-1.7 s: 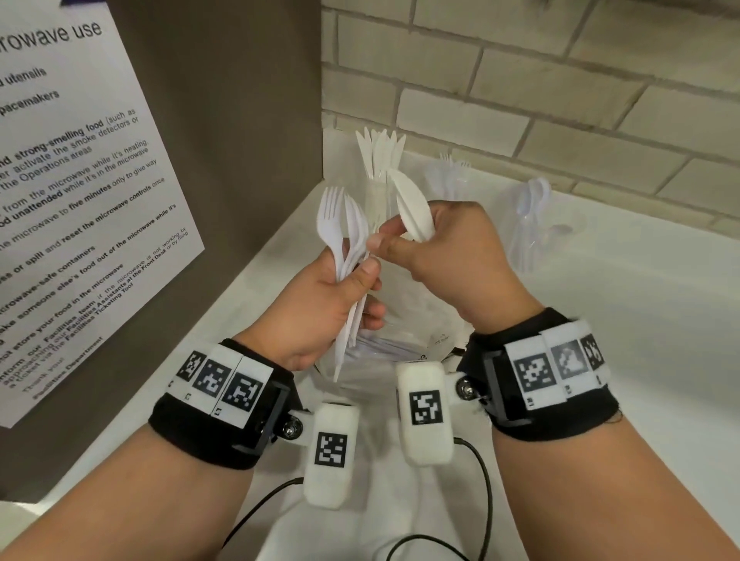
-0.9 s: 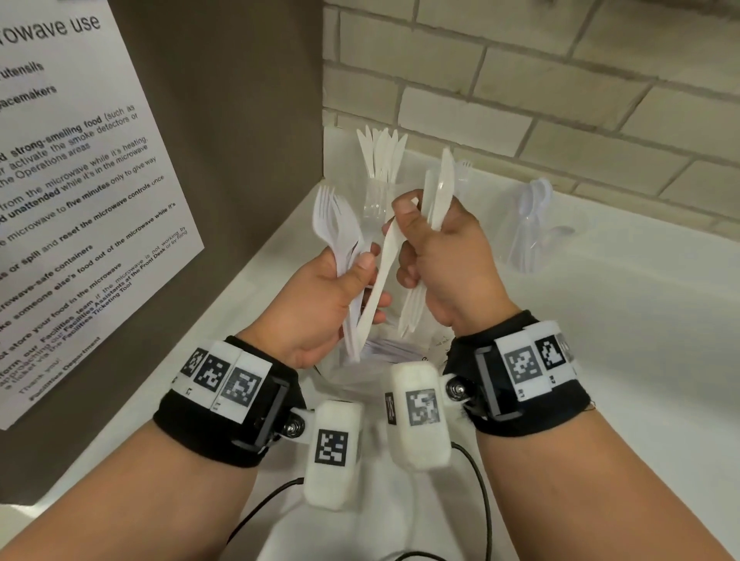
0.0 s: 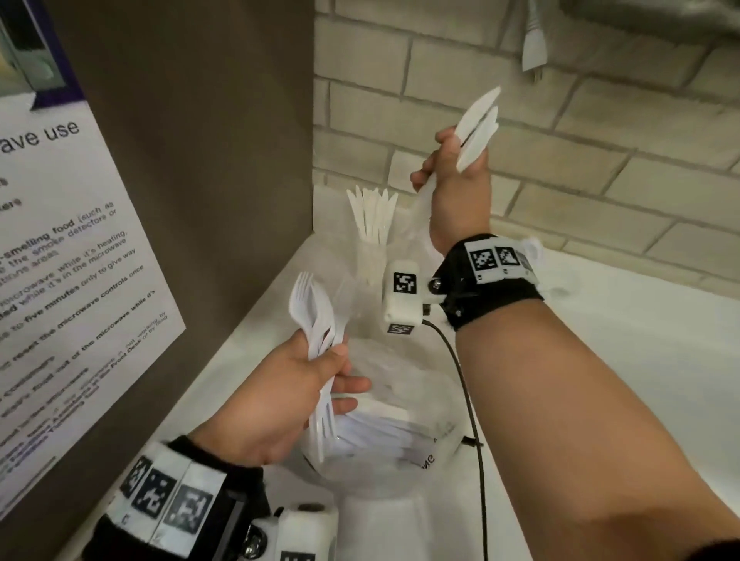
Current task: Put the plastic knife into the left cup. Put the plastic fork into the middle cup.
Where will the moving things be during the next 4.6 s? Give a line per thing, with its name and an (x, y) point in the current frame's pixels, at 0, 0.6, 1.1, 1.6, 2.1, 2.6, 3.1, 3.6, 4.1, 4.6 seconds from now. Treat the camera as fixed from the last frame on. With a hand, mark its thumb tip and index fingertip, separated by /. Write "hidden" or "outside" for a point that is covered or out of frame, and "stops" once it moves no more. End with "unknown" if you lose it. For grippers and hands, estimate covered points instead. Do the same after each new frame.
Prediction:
bunch of white plastic knives: (457, 156) (373, 219) hidden hidden hidden hidden hidden hidden hidden hidden
bunch of white plastic forks: (321, 353) (317, 348) (332, 335) (345, 344) (367, 332) (387, 321) (423, 283) (424, 292) (439, 288) (558, 210)
white plastic spoon: hidden hidden hidden hidden hidden hidden (396, 319) (401, 343) (415, 349) (407, 327)
left hand: (342, 341)/(352, 341) (336, 335)/(348, 336) (357, 330)/(371, 323) (370, 331)/(383, 338) (394, 321)/(407, 302) (387, 312)/(417, 310) (399, 317)/(416, 326) (416, 337)/(427, 367) (425, 345)/(429, 377) (415, 322)/(423, 347)
right hand: (453, 141)/(437, 144) (382, 186)/(394, 181) (375, 227)/(371, 232) (442, 251)/(426, 243) (398, 296)/(387, 312) (423, 275)/(399, 285) (402, 282)/(401, 268) (412, 292)/(402, 293) (418, 292)/(410, 292) (549, 176)/(536, 190)

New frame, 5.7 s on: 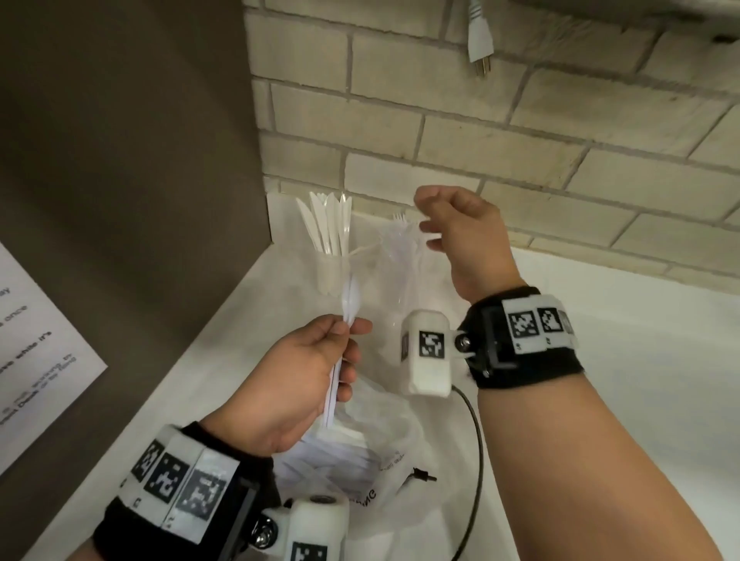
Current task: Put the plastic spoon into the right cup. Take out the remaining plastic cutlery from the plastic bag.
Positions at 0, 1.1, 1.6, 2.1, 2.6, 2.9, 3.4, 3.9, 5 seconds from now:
white plastic spoon: (341, 353) (539, 247) hidden hidden hidden hidden hidden hidden hidden
bunch of plastic cutlery, mostly spoons: hidden hidden hidden hidden hidden (316, 452) (314, 442) (320, 426) (337, 413)
left hand: (344, 328)/(372, 330) (314, 408)/(338, 364) (302, 406)/(336, 365) (290, 462)/(292, 417) (263, 473)/(309, 384) (256, 471)/(301, 380) (252, 457)/(288, 375) (271, 477)/(292, 393) (270, 505)/(286, 398)
right hand: (421, 198)/(417, 194) (568, 216)/(547, 207) (489, 270)/(471, 256) (337, 476)/(340, 412) (331, 484)/(342, 427) (329, 468)/(333, 428) (325, 471)/(331, 440) (326, 458)/(323, 428) (302, 453)/(314, 439)

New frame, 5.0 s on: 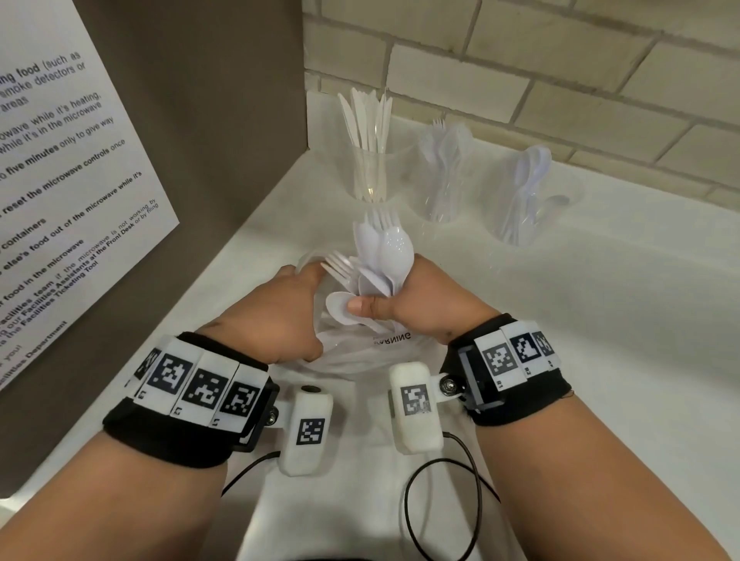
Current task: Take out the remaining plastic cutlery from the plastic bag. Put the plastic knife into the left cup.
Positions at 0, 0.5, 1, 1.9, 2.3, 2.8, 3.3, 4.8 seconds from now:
bunch of plastic cutlery, mostly spoons: (377, 275) (414, 224) (405, 148) (331, 219) (326, 206) (302, 198) (328, 232) (358, 261)
white plastic knife: hidden hidden hidden hidden hidden hidden (341, 173) (408, 184)
left hand: (316, 348)/(329, 271) (348, 270)/(341, 231) (319, 197)/(384, 217) (364, 209)/(331, 145) (347, 179)/(295, 130) (325, 192)/(348, 202) (354, 222)/(373, 215) (380, 276)/(373, 262)
right hand: (346, 305)/(357, 295) (378, 215)/(375, 211) (341, 169)/(352, 164) (317, 276)/(327, 242) (315, 284)/(343, 292) (309, 269)/(331, 273) (350, 178)/(359, 208) (361, 187)/(360, 188)

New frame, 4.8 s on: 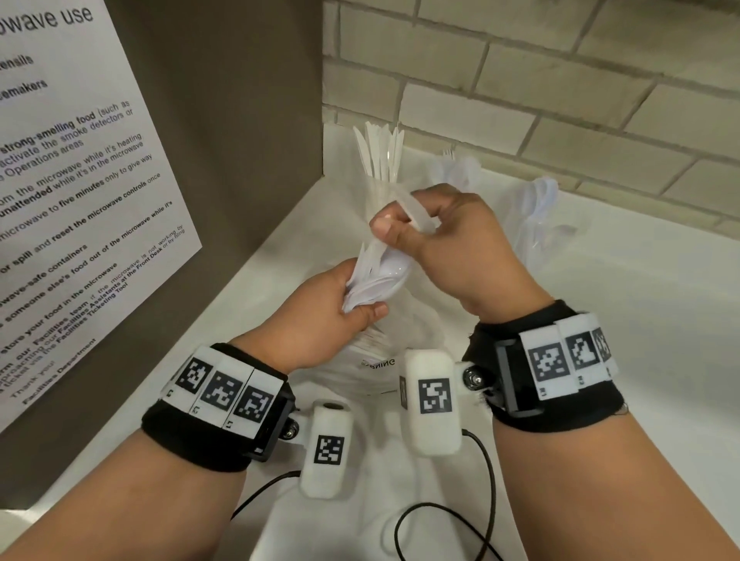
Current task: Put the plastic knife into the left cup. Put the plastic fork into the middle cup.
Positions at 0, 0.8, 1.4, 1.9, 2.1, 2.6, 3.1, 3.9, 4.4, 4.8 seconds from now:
bunch of plastic cutlery, mostly spoons: (370, 287) (346, 288) (342, 295) (318, 282) (320, 275) (321, 278) (344, 274) (356, 279) (349, 281) (361, 281)
white plastic knife: (419, 217) (441, 238) (403, 233) (453, 94) (419, 98) (387, 164) hidden hidden hidden hidden
small bunch of white plastic forks: hidden hidden hidden hidden hidden hidden hidden hidden (430, 201) (401, 217)
left hand: (390, 302)/(385, 288) (383, 296)/(382, 295) (389, 288)/(389, 284) (343, 260)/(365, 258) (343, 255)/(361, 255) (346, 256)/(362, 258) (369, 264)/(387, 263) (378, 267)/(386, 275) (370, 261)/(371, 281) (381, 270)/(358, 251)
right hand: (375, 218)/(374, 220) (396, 199)/(392, 220) (357, 220)/(369, 241) (448, 75)/(421, 86) (417, 81)/(402, 81) (404, 160)/(405, 145) (362, 231)/(351, 240) (378, 233)/(380, 233) (456, 173)/(454, 171) (352, 229)/(376, 239)

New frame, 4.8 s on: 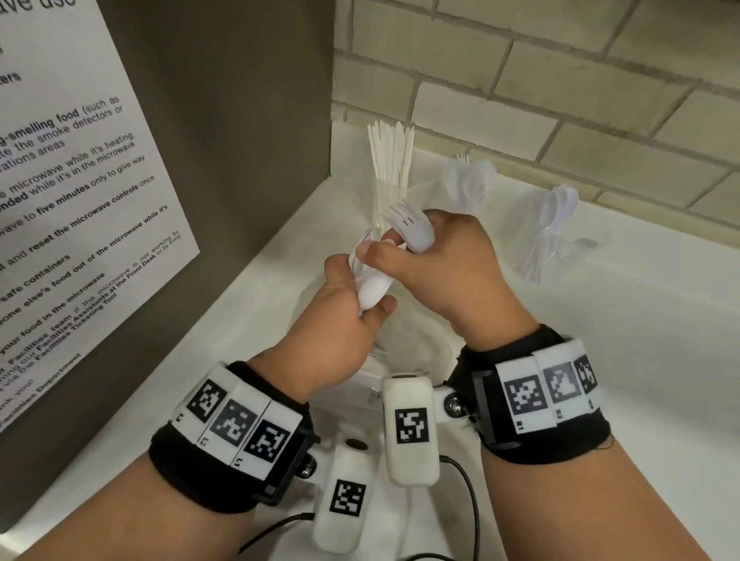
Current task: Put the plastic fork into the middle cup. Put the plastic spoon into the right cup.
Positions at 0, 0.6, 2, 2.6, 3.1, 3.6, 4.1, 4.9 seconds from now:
bunch of plastic cutlery, mostly spoons: (368, 295) (365, 302) (387, 291) (394, 294) (438, 324) (538, 254) (607, 207) (560, 235)
small bunch of white plastic forks: (416, 234) (433, 223) (521, 160) (477, 198) stops
left hand: (390, 284)/(365, 263) (387, 273)/(402, 275) (407, 277)/(421, 270) (416, 282)/(431, 271) (454, 329)/(471, 327) (358, 323)/(362, 322) (350, 333)/(396, 288) (341, 333)/(376, 318)
right hand: (361, 241)/(386, 252) (407, 213)/(403, 219) (502, 148)/(525, 127) (504, 145)/(503, 126) (423, 293)/(426, 258) (551, 203)/(571, 198) (626, 168)/(643, 157) (410, 313)/(398, 305)

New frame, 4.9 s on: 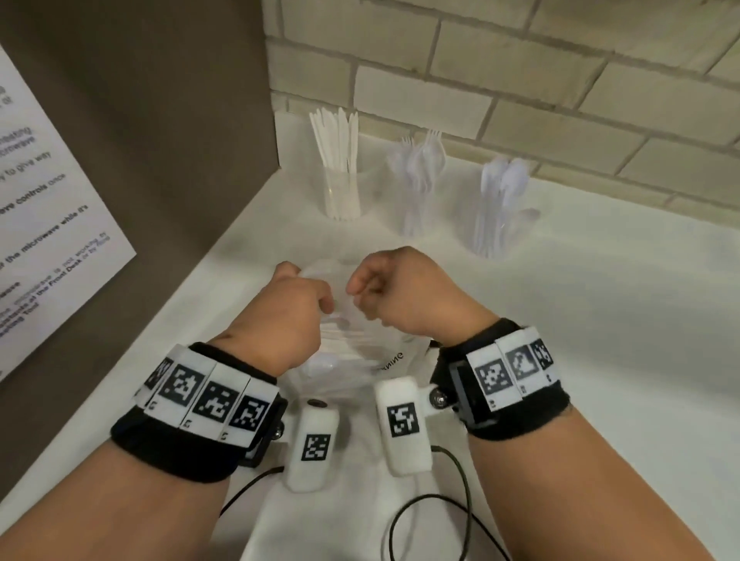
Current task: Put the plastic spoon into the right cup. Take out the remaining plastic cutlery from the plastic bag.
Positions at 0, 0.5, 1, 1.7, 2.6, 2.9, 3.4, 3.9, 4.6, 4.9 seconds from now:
bunch of mixed plastic cutlery: (347, 349) (347, 349) (339, 340) (343, 352) (415, 229) (397, 172) (364, 216) (282, 258) (269, 225) (245, 230)
left hand: (296, 323)/(332, 305) (281, 334)/(322, 289) (287, 357)/(314, 293) (295, 371)/(313, 295) (330, 315)/(327, 275) (310, 235)/(359, 260) (265, 178)/(290, 181) (300, 217)/(281, 190) (318, 236)/(332, 232) (285, 230)/(289, 235)
right hand: (361, 295)/(350, 289) (348, 373)/(350, 285) (344, 369)/(352, 323) (344, 369)/(346, 343) (386, 199)/(393, 189) (361, 140)/(368, 130) (322, 231)/(328, 233) (285, 313)/(296, 286) (283, 292)/(295, 281) (309, 217)/(338, 243)

